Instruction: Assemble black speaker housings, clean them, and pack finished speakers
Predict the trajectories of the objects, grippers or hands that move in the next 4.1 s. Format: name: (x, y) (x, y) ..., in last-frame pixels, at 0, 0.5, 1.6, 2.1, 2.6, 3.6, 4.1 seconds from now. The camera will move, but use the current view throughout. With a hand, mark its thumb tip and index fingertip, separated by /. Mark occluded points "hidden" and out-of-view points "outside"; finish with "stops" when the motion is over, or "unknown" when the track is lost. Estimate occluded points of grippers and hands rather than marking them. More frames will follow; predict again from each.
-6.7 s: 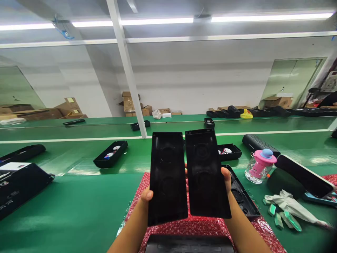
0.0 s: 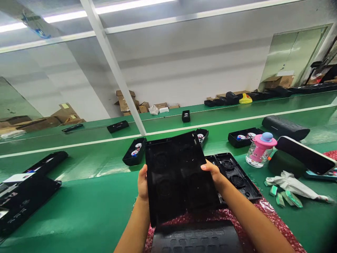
black plastic speaker cover: (164, 181) (155, 183) (154, 192) (156, 193) (156, 192) stops
black plastic speaker cover: (196, 171) (181, 176) (175, 188) stops
assembled black speaker: (196, 239) (196, 239) (196, 239) (196, 239) (196, 239) outside outside
black speaker housing with two drivers: (202, 137) (202, 137) (202, 137) (208, 139) (213, 141) (298, 250) (286, 236)
left hand: (147, 165)/(161, 161) (153, 170)/(155, 173) (151, 175)/(150, 173) (150, 184)/(147, 187) unknown
right hand: (200, 168)/(192, 163) (181, 168)/(183, 169) (187, 162)/(190, 157) unknown

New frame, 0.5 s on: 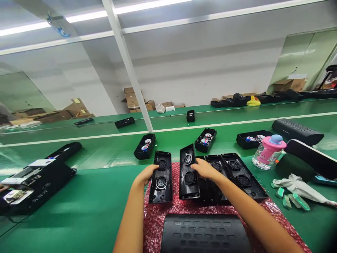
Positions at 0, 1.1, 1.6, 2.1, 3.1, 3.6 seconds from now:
black plastic speaker cover: (162, 177) (160, 186) (162, 187) (162, 186) (163, 183) (163, 183)
black plastic speaker cover: (189, 171) (182, 183) stops
assembled black speaker: (204, 235) (204, 235) (204, 235) (204, 235) outside outside
black speaker housing with two drivers: (205, 140) (205, 140) (214, 140) (222, 139) (303, 247) (291, 233)
left hand: (161, 164)/(163, 167) (159, 169)/(157, 168) (157, 177)/(154, 180) unknown
right hand: (189, 163)/(190, 165) (194, 159)/(196, 154) unknown

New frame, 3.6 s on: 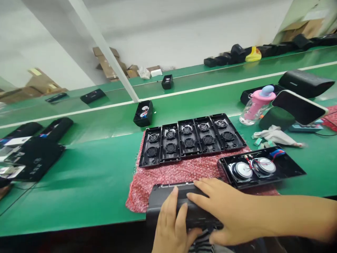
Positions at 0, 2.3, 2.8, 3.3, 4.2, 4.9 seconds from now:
assembled black speaker: (184, 207) (188, 185) (187, 198) (188, 200) (190, 206) (190, 206)
right hand: (210, 237)/(189, 196) (196, 193)/(192, 188) (203, 198)/(196, 193) (204, 200)/(197, 196) stops

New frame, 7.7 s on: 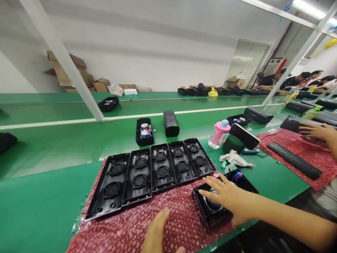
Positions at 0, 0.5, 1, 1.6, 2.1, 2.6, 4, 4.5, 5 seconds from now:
black plastic speaker cover: (199, 157) (199, 157) (202, 158) (199, 181) (202, 220) (200, 222) (186, 220) (211, 203) (190, 250)
black speaker housing with two drivers: (224, 197) (192, 224) (194, 222) (193, 227) (196, 246) (196, 243) hidden hidden (188, 221)
right hand: (240, 225)/(200, 191) outside/(166, 209) (202, 150)/(204, 149) (223, 186)/(210, 183) (222, 236)/(201, 217) (223, 239)/(197, 200) (196, 249)/(184, 188) (201, 196)/(199, 179) (225, 232)/(220, 195)

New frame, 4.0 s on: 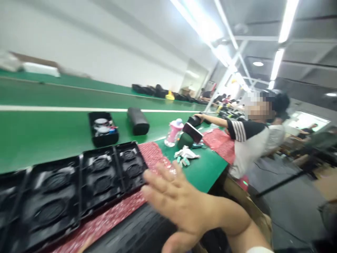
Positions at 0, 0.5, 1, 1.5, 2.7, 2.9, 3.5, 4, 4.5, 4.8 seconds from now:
black plastic speaker cover: (134, 235) (173, 203) outside outside outside outside outside outside outside outside
black speaker housing with two drivers: hidden hidden (137, 237) (138, 236) (133, 242) (134, 243) (135, 252) (136, 250) (136, 245) (137, 246)
right hand: outside/(133, 196) (156, 199)/(154, 182) (179, 226)/(175, 191) (174, 224)/(170, 195) outside/(151, 209) (155, 222)/(148, 202) (154, 250)/(136, 231) (151, 246)/(137, 229) (150, 239)/(139, 228) (151, 242)/(135, 228)

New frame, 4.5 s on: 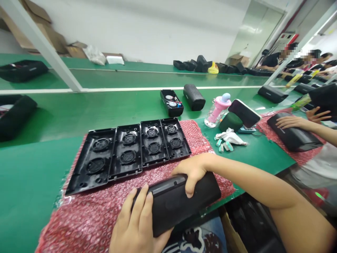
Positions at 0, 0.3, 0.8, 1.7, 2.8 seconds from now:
black plastic speaker cover: (181, 216) (182, 216) (182, 217) (182, 218) (182, 223)
left hand: (164, 212)/(151, 195) (165, 214)/(152, 197) (163, 213)/(152, 197) (164, 215)/(153, 199) (165, 219)/(155, 206)
right hand: (188, 201)/(178, 186) (188, 203)/(175, 185) (189, 203)/(178, 187) (190, 202)/(179, 186) (191, 209)/(178, 187)

